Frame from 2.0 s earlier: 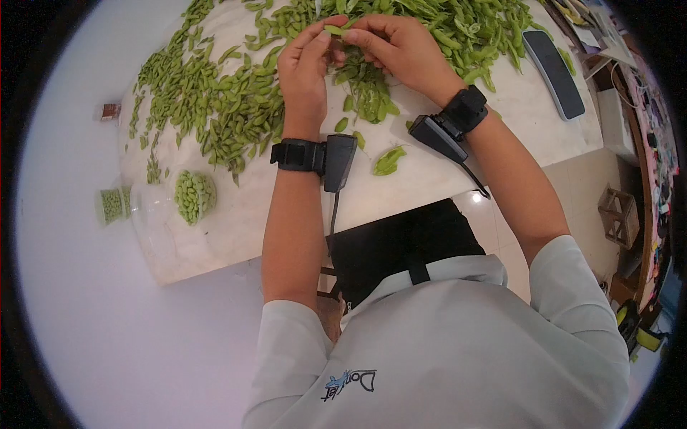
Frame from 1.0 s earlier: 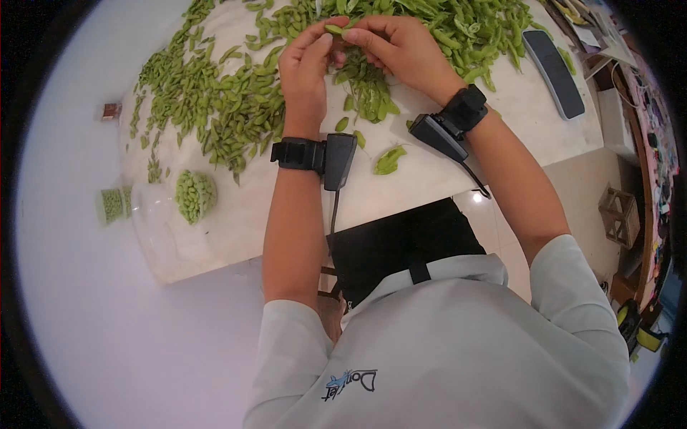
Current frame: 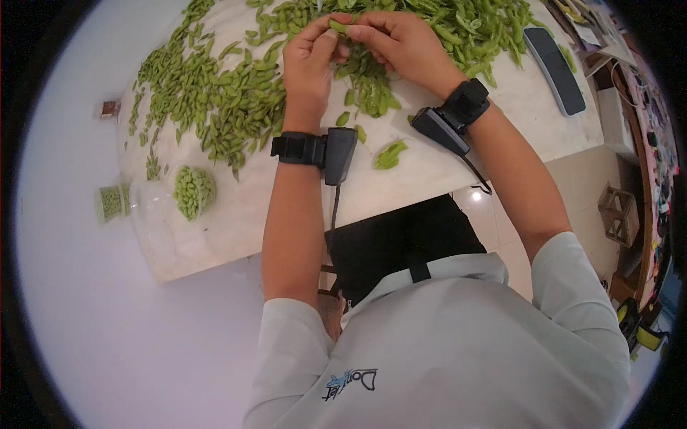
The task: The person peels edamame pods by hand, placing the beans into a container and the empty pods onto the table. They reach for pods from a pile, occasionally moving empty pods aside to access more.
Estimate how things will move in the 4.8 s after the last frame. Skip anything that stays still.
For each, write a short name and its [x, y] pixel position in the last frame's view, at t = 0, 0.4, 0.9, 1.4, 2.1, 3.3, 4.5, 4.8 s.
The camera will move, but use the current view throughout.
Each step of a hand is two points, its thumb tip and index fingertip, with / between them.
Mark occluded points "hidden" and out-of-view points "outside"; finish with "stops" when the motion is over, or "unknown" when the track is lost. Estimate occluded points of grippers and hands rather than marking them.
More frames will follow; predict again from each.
left hand: [330, 34]/[348, 21] [331, 33]/[350, 22] [332, 34]/[348, 23] [338, 30]/[350, 16] [336, 32]/[350, 17] [337, 33]/[351, 21] [344, 28]/[338, 16] [347, 28]/[353, 29]
right hand: [352, 32]/[356, 41] [355, 25]/[355, 41] [353, 34]/[353, 38] [356, 22]/[362, 45] [355, 25]/[355, 41] [350, 33]/[358, 49] [358, 20]/[380, 46] [361, 20]/[387, 47]

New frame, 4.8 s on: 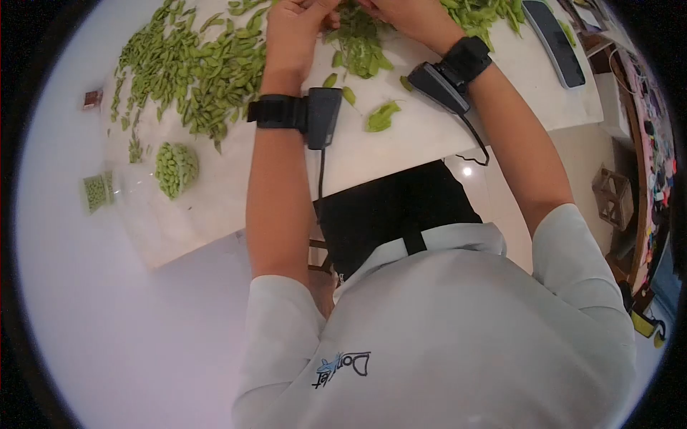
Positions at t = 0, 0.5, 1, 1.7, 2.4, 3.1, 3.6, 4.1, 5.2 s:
left hand: outside outside outside outside [153, 150]/[157, 149] [152, 157]/[147, 138] [201, 74]/[201, 57] [276, 52]/[273, 45] [262, 41]/[255, 29]
right hand: outside/[378, 4] outside/[379, 5] outside/[382, 7] outside/[373, 12] outside/[376, 4] outside/[375, 4] outside outside outside

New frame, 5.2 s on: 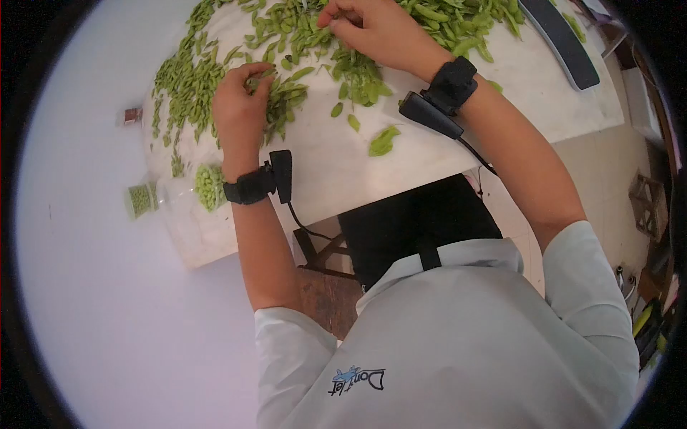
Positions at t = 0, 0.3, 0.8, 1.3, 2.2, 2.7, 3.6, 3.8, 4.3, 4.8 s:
green edamame pod: [263, 74] [299, 50] [322, 23] [322, 15] [325, 36] hidden hidden hidden [319, 26] [322, 23]
left hand: [271, 79]/[264, 68] [302, 60]/[291, 42] [321, 42]/[313, 35] [311, 22]/[317, 14] [315, 22]/[321, 20] [316, 23]/[322, 24] [315, 20]/[314, 9] [316, 20]/[317, 8] [318, 26]/[325, 14] [318, 31]/[320, 16]
right hand: [330, 21]/[333, 25] [308, 50]/[323, 43] [323, 17]/[341, 26] [323, 15]/[342, 30] [330, 12]/[345, 34] [320, 19]/[338, 41] [325, 5]/[326, 4] [326, 17]/[333, 24] [323, 21]/[336, 33] [323, 20]/[340, 36]

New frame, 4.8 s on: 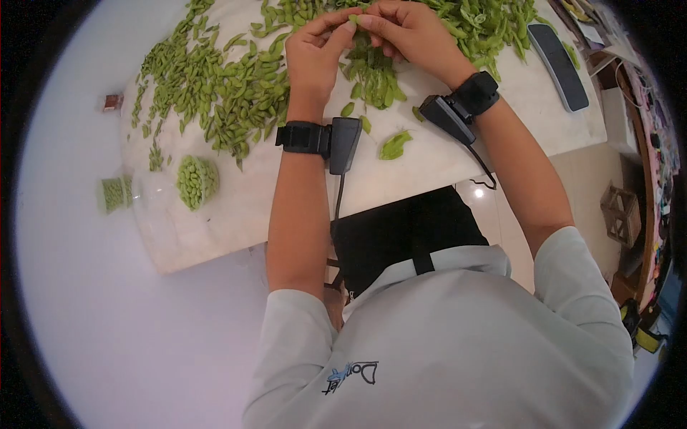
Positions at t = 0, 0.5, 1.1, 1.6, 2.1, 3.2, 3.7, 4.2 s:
green edamame pod: [355, 19] [359, 18] [356, 26] [357, 30] [370, 16] hidden hidden hidden
left hand: [347, 26]/[349, 13] [353, 26]/[355, 11] [348, 31]/[355, 19] [354, 31]/[355, 22] [362, 28]/[362, 16] [177, 188]/[168, 178] [286, 94]/[286, 78] [297, 118]/[286, 111]
right hand: [363, 16]/[374, 35] [363, 17]/[368, 38] [364, 24]/[368, 43] [362, 28]/[373, 45] [370, 19]/[378, 39] [369, 8]/[358, 11] [381, 8]/[371, 14] [377, 14]/[369, 20]

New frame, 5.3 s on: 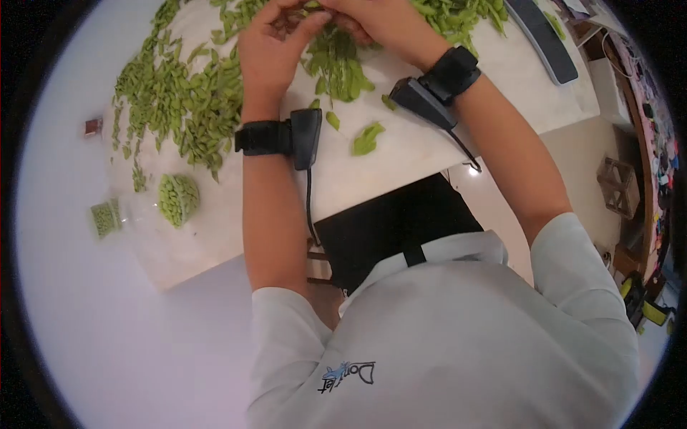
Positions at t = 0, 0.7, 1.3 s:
left hand: [322, 3]/outside [295, 6]/[313, 11] [308, 12]/[311, 3]
right hand: outside/[335, 20] [310, 3]/[320, 24] [313, 4]/[335, 23]

